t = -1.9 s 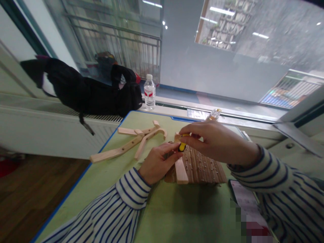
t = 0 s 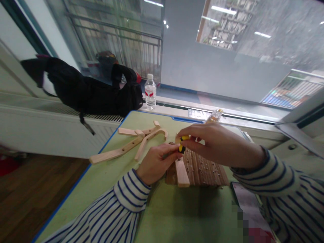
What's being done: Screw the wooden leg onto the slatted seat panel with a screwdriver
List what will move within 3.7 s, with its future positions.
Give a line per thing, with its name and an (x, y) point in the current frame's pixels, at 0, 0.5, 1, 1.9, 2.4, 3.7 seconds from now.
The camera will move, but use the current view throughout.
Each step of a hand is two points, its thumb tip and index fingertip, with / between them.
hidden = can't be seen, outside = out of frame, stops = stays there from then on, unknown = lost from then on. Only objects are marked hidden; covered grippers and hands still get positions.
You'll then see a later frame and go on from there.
left hand: (182, 154)/(186, 149) (194, 185)/(178, 172) (189, 179)/(179, 175) (192, 178)/(176, 174) (179, 151)/(178, 145) (169, 149)/(174, 142)
right hand: (185, 143)/(178, 142) (187, 140)/(180, 137) (184, 136)/(180, 135) (183, 137)/(178, 133) (184, 139)/(179, 138) unknown

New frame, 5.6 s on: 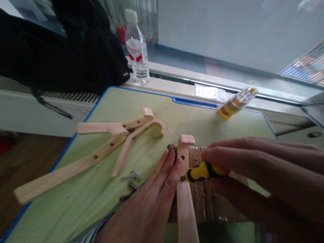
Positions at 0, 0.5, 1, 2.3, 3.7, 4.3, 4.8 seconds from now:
yellow and black screwdriver: (205, 171) (209, 205) (221, 218) (226, 214) hidden hidden hidden
left hand: (162, 219)/(175, 181) (189, 197)/(187, 170) (210, 214)/(194, 189) (208, 214)/(193, 200) (208, 209)/(201, 192) (214, 213)/(201, 191) (206, 211)/(203, 191)

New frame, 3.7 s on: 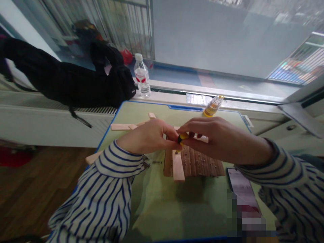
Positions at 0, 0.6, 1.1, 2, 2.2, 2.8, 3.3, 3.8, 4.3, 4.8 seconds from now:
yellow and black screwdriver: (182, 138) (184, 139) (182, 138) (178, 138) (178, 138) (179, 137) (178, 139) (180, 141) (177, 140) (178, 143)
left hand: (180, 148)/(180, 147) (182, 148)/(181, 147) (180, 148)/(181, 146) (178, 149)/(178, 148) (178, 149)/(180, 147) (178, 148)/(180, 148) (179, 150)/(179, 149) (182, 152)/(180, 145) (179, 151)/(181, 146) (180, 157)/(180, 142)
right hand: (187, 143)/(179, 139) (187, 142)/(183, 140) (183, 145)/(178, 139) (177, 145)/(176, 139) (175, 148)/(174, 140) (175, 146)/(176, 139) (184, 145)/(175, 141) (182, 147)/(175, 141) (178, 147)/(176, 142) (178, 147)/(176, 142)

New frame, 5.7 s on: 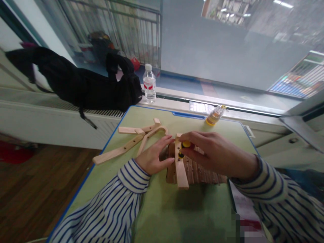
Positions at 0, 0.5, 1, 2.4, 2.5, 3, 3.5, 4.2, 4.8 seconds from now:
left hand: (173, 160)/(176, 139) (174, 163)/(180, 147) (173, 161)/(181, 147) (175, 159)/(180, 147) (175, 159)/(180, 146) (176, 160)/(181, 148) (176, 161)/(179, 146) (179, 169)/(182, 148) (177, 168)/(181, 147)
right hand: (184, 153)/(179, 145) (182, 154)/(174, 147) (180, 153)/(175, 144) (184, 155)/(181, 145) (184, 154)/(180, 143) (185, 155)/(170, 144) (181, 155)/(178, 144) (186, 155)/(174, 141) (183, 155)/(174, 141)

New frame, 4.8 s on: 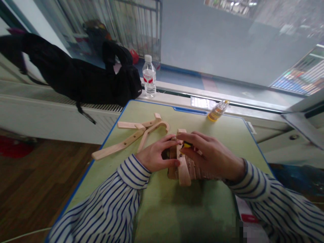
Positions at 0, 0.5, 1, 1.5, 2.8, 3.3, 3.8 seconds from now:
left hand: (179, 165)/(182, 144) (179, 166)/(182, 144) (179, 165)/(181, 142) (179, 156)/(183, 143) (174, 160)/(183, 142) stops
right hand: (186, 152)/(177, 137) (190, 150)/(178, 138) (185, 149)/(180, 137) (190, 151)/(187, 148) (187, 150)/(191, 147) (185, 151)/(189, 150) (190, 154)/(183, 147)

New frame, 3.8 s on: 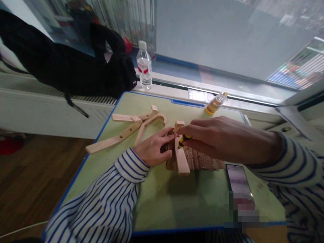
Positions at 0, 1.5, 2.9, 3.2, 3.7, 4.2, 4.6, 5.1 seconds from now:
yellow and black screwdriver: (184, 140) (189, 135) (185, 140) (184, 139) (187, 139) (182, 141) (184, 141) (186, 141)
right hand: (189, 144)/(181, 138) (185, 141)/(196, 138) (193, 142)/(182, 135) (193, 142)/(188, 140) (185, 144)/(193, 142) (184, 146)/(183, 141) (194, 146)/(187, 143) (186, 147)/(188, 141)

